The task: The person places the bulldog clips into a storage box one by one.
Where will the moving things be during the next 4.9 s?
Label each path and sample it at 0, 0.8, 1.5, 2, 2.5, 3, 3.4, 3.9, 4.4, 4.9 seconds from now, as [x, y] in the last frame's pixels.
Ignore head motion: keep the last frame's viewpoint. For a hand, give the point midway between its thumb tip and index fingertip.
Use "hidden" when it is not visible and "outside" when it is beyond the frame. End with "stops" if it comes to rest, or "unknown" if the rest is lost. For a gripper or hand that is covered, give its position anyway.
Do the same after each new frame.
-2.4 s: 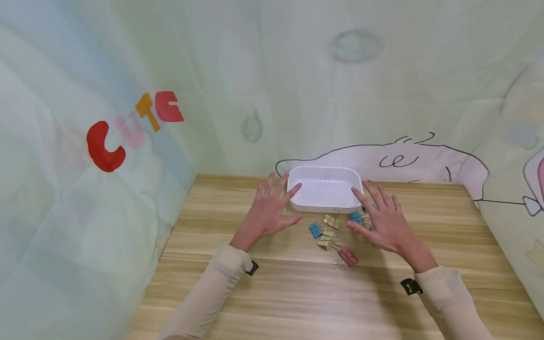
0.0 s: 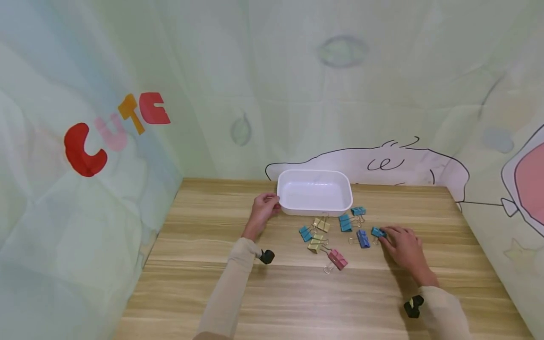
small teal binder clip: [377, 232] [377, 229] [364, 201] [336, 190] [315, 188] [308, 204] stops
right hand: [368, 232] [368, 230] [355, 201] [328, 190] [306, 187] [306, 189] [323, 208] [328, 244] [326, 260] [326, 260]

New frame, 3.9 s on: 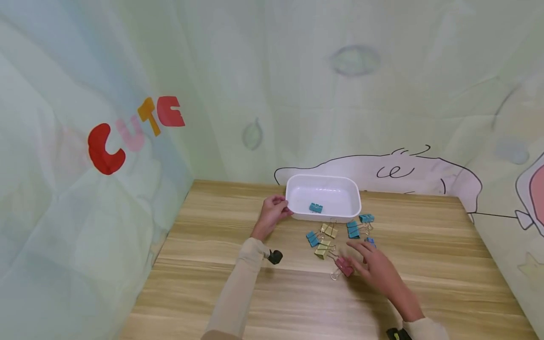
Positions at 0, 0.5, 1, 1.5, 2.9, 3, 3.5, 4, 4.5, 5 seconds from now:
pink binder clip: [344, 266] [344, 266] [344, 266] [344, 265] [356, 203] [354, 200] [340, 189] [336, 200] [323, 192] [323, 192]
right hand: [335, 249] [333, 265] [333, 266] [335, 266] [348, 205] [345, 201] [333, 189] [330, 183] [350, 194] [363, 221]

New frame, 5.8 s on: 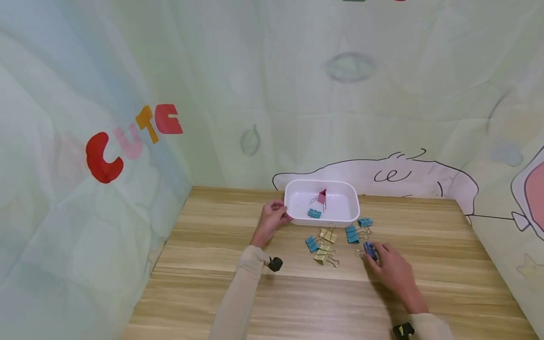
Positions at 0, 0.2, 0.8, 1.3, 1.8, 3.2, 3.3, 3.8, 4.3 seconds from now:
dark blue binder clip: [371, 250] [371, 250] [372, 248] [377, 241] [372, 223] [341, 193] [341, 193] [321, 216] [321, 216]
right hand: [356, 247] [357, 248] [362, 248] [366, 240] [361, 224] [332, 192] [331, 192] [334, 190] [347, 200]

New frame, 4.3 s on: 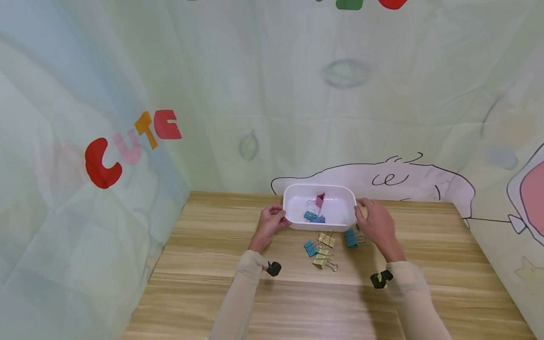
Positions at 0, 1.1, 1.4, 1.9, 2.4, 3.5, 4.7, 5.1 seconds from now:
small teal binder clip: hidden [363, 226] [362, 227] [366, 228] [368, 222] [346, 201] [334, 209] [334, 209]
right hand: [346, 204] [353, 226] [351, 227] [354, 228] [358, 221] [337, 203] [329, 203] [336, 206]

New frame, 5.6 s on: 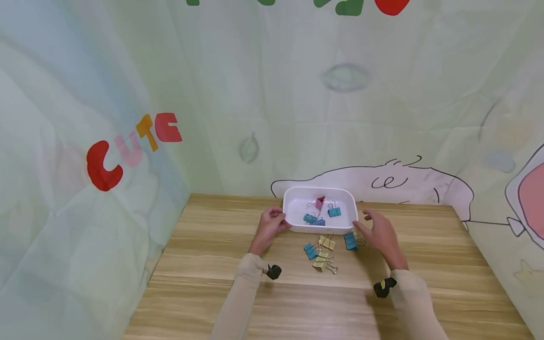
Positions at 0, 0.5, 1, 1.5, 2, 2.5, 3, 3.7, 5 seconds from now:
large teal binder clip: [350, 241] [350, 241] [349, 240] [349, 242] [351, 243] [361, 229] [361, 216] [330, 223] [330, 223]
right hand: [347, 216] [347, 226] [342, 235] [339, 240] [341, 238] [352, 227] [352, 211] [334, 201] [315, 255]

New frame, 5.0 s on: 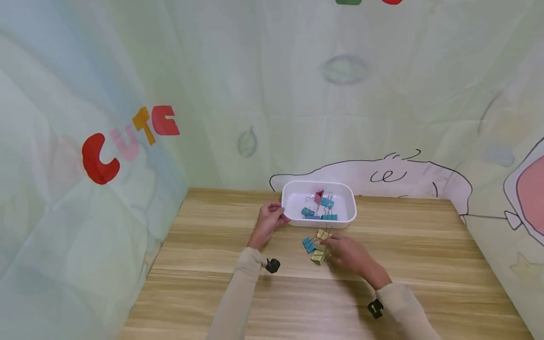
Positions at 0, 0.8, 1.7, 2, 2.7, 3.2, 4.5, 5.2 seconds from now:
yellow binder clip: [319, 255] [315, 260] [328, 230] [334, 217] [341, 195] [339, 209] stops
right hand: [313, 249] [308, 258] [322, 231] [330, 218] [335, 195] [335, 195] [318, 235] [318, 238]

